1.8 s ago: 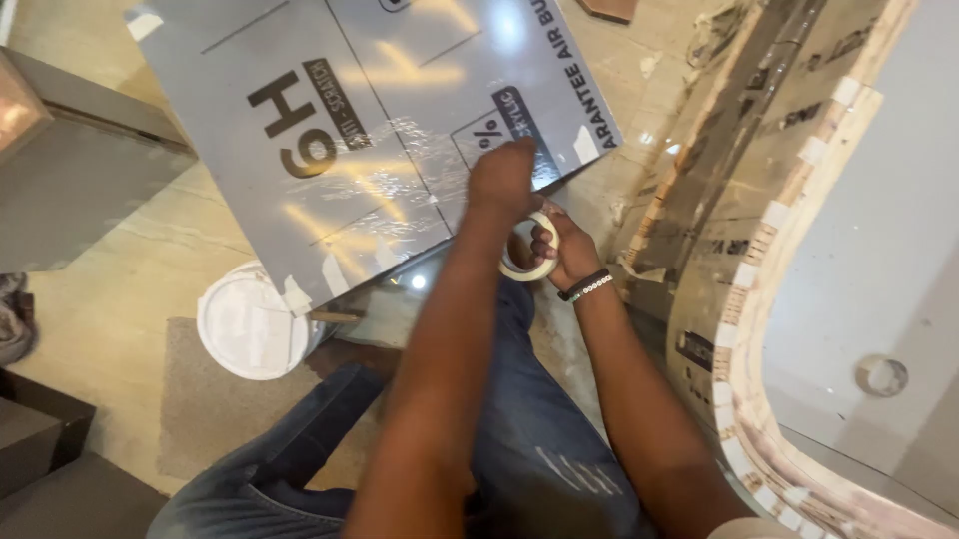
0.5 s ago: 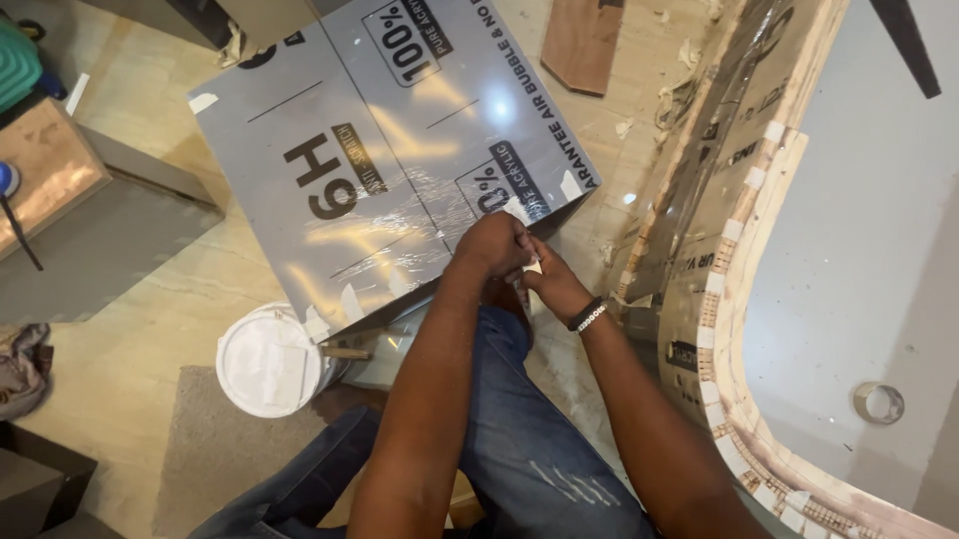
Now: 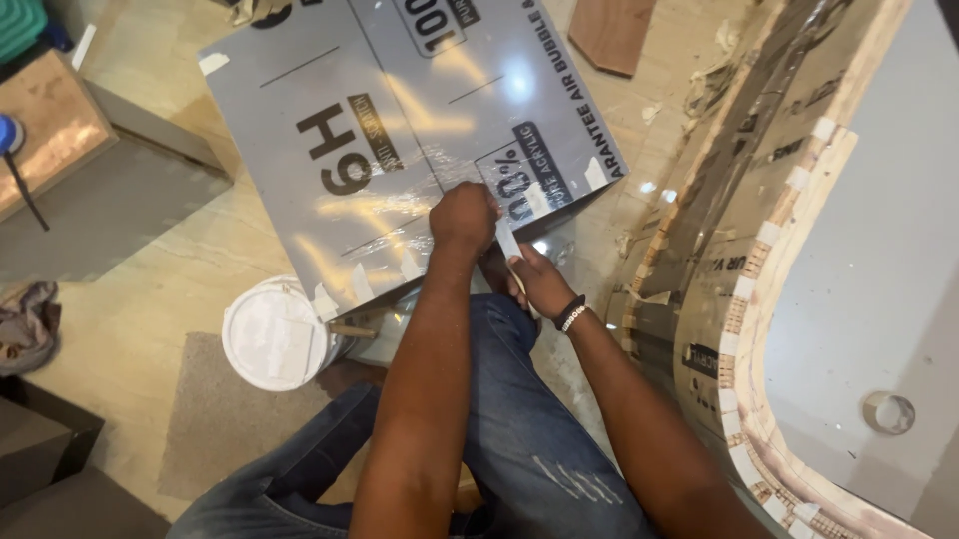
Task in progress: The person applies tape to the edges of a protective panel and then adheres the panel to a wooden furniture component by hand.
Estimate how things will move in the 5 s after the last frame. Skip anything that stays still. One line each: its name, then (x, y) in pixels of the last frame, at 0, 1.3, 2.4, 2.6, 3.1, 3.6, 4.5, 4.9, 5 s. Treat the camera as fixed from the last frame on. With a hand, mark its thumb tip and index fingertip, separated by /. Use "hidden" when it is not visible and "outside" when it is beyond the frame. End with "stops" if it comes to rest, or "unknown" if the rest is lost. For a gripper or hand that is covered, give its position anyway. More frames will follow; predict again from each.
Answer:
roll of masking tape: (520, 280) (522, 275) (521, 269) (538, 255) (584, 258) (504, 294) (493, 312) (492, 327) (493, 312)
left hand: (496, 209)/(490, 209) (521, 218)/(515, 201) (512, 213)/(489, 204) (530, 193)/(503, 183) (504, 206)/(490, 205) (457, 304)/(460, 283) (497, 336)/(485, 298) (487, 333)/(475, 311) (487, 334)/(475, 321)
right hand: (512, 258)/(501, 252) (525, 223)/(514, 230) (523, 244)/(513, 251) (546, 232)/(537, 225) (583, 242)/(579, 214) (485, 312)/(487, 253) (498, 335)/(488, 265) (495, 346)/(476, 271) (495, 346)/(471, 272)

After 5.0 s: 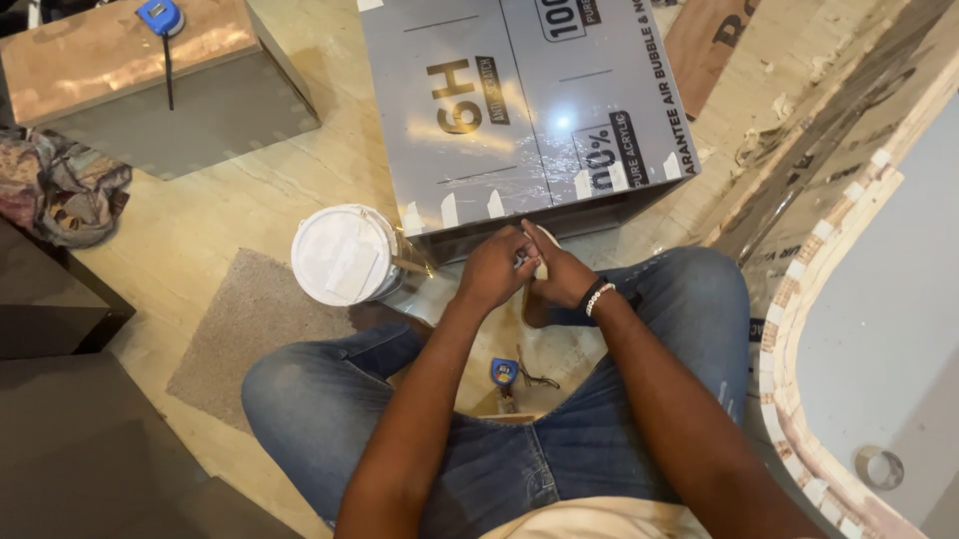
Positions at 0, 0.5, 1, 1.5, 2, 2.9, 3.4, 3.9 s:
roll of masking tape: (542, 252) (536, 257) (526, 249) (555, 259) hidden hidden (540, 284) (544, 285)
left hand: (537, 263)/(529, 251) (532, 256)/(527, 247) (521, 227)/(514, 226) (545, 196)/(537, 191) (527, 250)/(518, 211) (521, 242)/(510, 203) (508, 207)/(508, 180) (519, 241)/(521, 253)
right hand: (533, 285)/(528, 220) (530, 276)/(537, 221) (526, 256)/(522, 217) (549, 232)/(542, 241) (524, 251)/(516, 255) (526, 243)/(516, 242) (542, 250)/(533, 245) (534, 259)/(535, 249)

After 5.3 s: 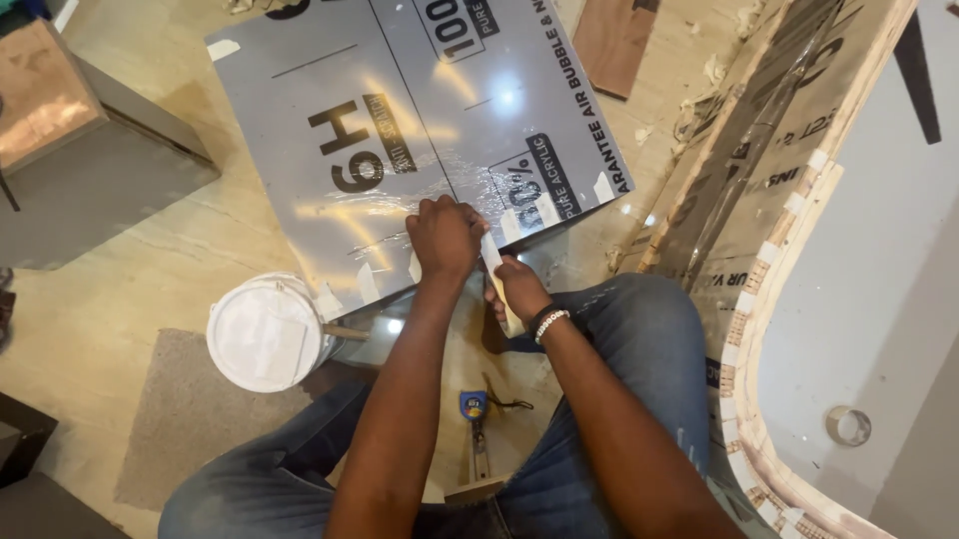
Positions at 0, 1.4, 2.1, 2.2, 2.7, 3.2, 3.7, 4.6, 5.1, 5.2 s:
roll of masking tape: (505, 301) (472, 291) (486, 307) (487, 304) (479, 291) (487, 288) (497, 283) hidden hidden hidden
wooden box topped with grey printed acrylic panel: (418, 120) (418, 120) (418, 120) (418, 120) (419, 150) (396, 164) (411, 157) (471, 151) (462, 144) (453, 159)
left hand: (486, 224)/(475, 224) (470, 271)/(453, 245) (467, 247)/(463, 229) (465, 255)/(464, 231) (342, 319)/(304, 309) (345, 320)/(310, 326) (355, 308)/(325, 326) (409, 269)/(392, 276) (281, 128)/(278, 143) (253, 139)/(253, 137)
right hand: (499, 268)/(486, 272) (472, 269)/(465, 272) (493, 261)/(487, 264) (488, 257)/(486, 262) (483, 250)/(480, 250) (493, 238)/(488, 244) (504, 227)/(492, 247) (573, 225)/(582, 228) (575, 244)/(595, 252) (570, 249)/(591, 256)

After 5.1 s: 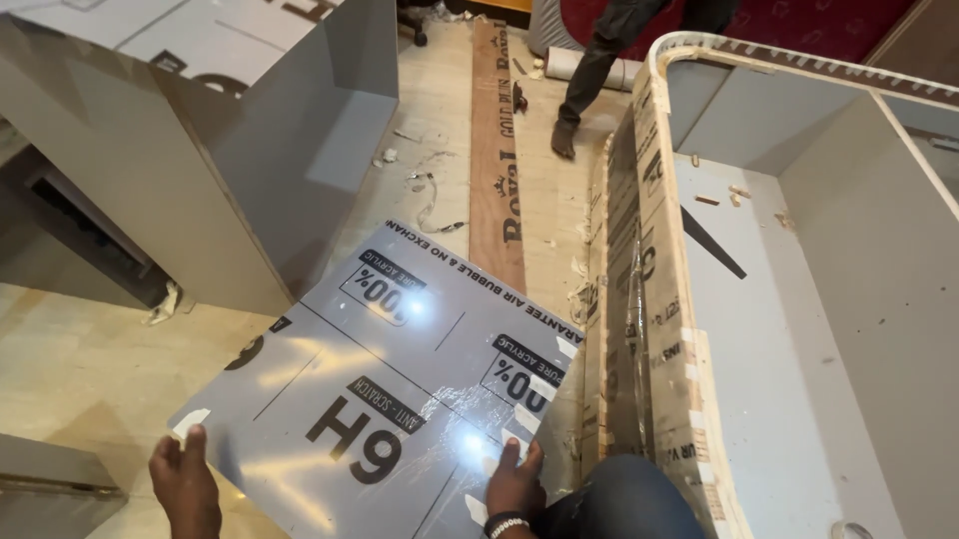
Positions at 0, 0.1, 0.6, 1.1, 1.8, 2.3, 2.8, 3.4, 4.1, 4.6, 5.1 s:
roll of masking tape: hidden hidden hidden hidden hidden (536, 322) (529, 428) (596, 448) (567, 459) hidden hidden
wooden box topped with grey printed acrylic panel: (387, 392) (386, 408) (395, 415) (365, 437) (392, 363) (387, 399) (422, 390) (413, 381) (403, 375) (363, 417) (376, 375)
left hand: (201, 428)/(195, 444) (168, 449)/(166, 446) (130, 478)/(152, 474) outside outside outside outside (294, 538)/outside (271, 450)/(277, 465) outside (389, 527)/(399, 531)
right hand: (512, 447)/(532, 448) (510, 454)/(530, 454) (509, 449)/(526, 438) (490, 414)/(495, 400) (488, 315)/(494, 313) (511, 336)/(506, 320) (512, 435)/(506, 422) (546, 427)/(585, 419) (534, 427)/(561, 430) (483, 366)/(504, 347) (464, 319)/(478, 303)

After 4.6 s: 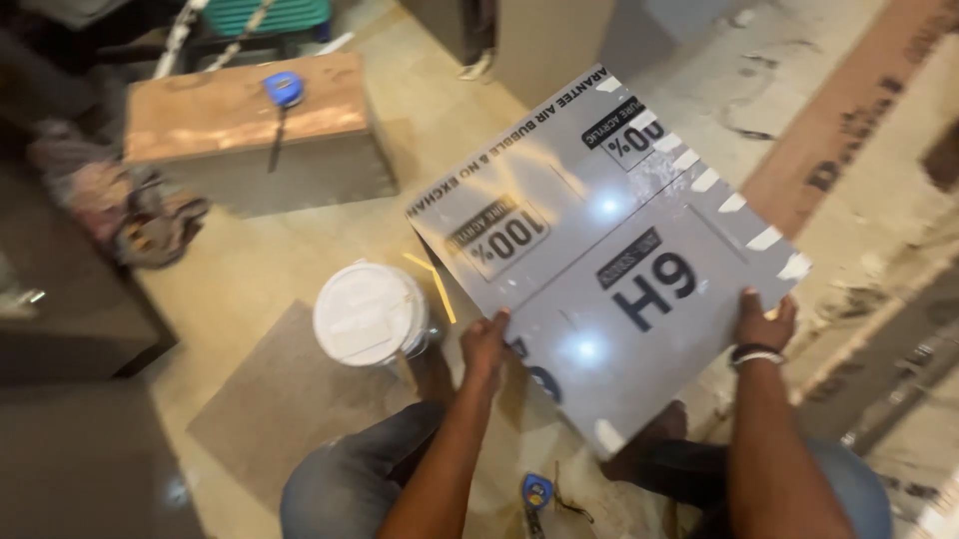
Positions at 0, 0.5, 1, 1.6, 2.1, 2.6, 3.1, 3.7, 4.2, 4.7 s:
roll of masking tape: hidden hidden hidden hidden hidden (634, 371) (538, 374) (512, 385) (482, 369) (488, 365)
wooden box topped with grey printed acrylic panel: (610, 252) (638, 227) (633, 211) (636, 212) (647, 211) (629, 207) (662, 239) stops
left hand: (506, 311)/(501, 329) (591, 339)/(591, 349) (481, 267)/(451, 255) (478, 287)/(461, 282) (495, 297)/(482, 289) (489, 304)/(477, 286) (541, 403)/(531, 347) (516, 341)/(509, 335) (510, 303)/(508, 298) (513, 330)/(508, 310)
right hand: (749, 285)/(780, 283) (761, 231)/(786, 225) (763, 310)/(780, 303) (761, 319)/(772, 319) (775, 316)/(790, 313) (635, 378)/(639, 345) (536, 401)/(553, 341) (519, 377)/(516, 345) (501, 337)/(491, 339) (504, 329)/(488, 332)

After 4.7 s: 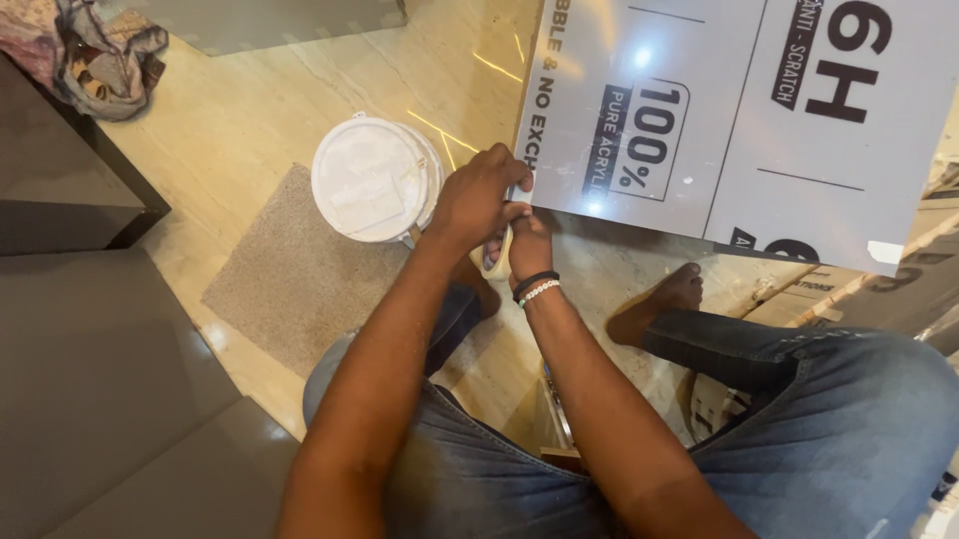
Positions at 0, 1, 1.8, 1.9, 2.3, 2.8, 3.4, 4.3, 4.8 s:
roll of masking tape: (498, 252) (548, 303) (555, 270) (551, 256) (546, 252) (540, 243) (534, 254) (601, 271) (595, 263)
left hand: (529, 210)/(522, 185) (490, 210)/(497, 176) (567, 269)/(555, 254) (560, 238)/(552, 233) (575, 165)/(569, 157) (568, 220)/(568, 162) (547, 189)/(563, 148) (614, 265)/(602, 253) (610, 282)/(613, 251)
right hand: (517, 208)/(497, 211) (556, 272)/(543, 268) (539, 282)/(561, 223) (546, 269)/(562, 209) (557, 224)/(542, 225) (554, 222)/(538, 223) (561, 217)/(551, 219) (582, 291)/(608, 230) (575, 277)/(605, 217)

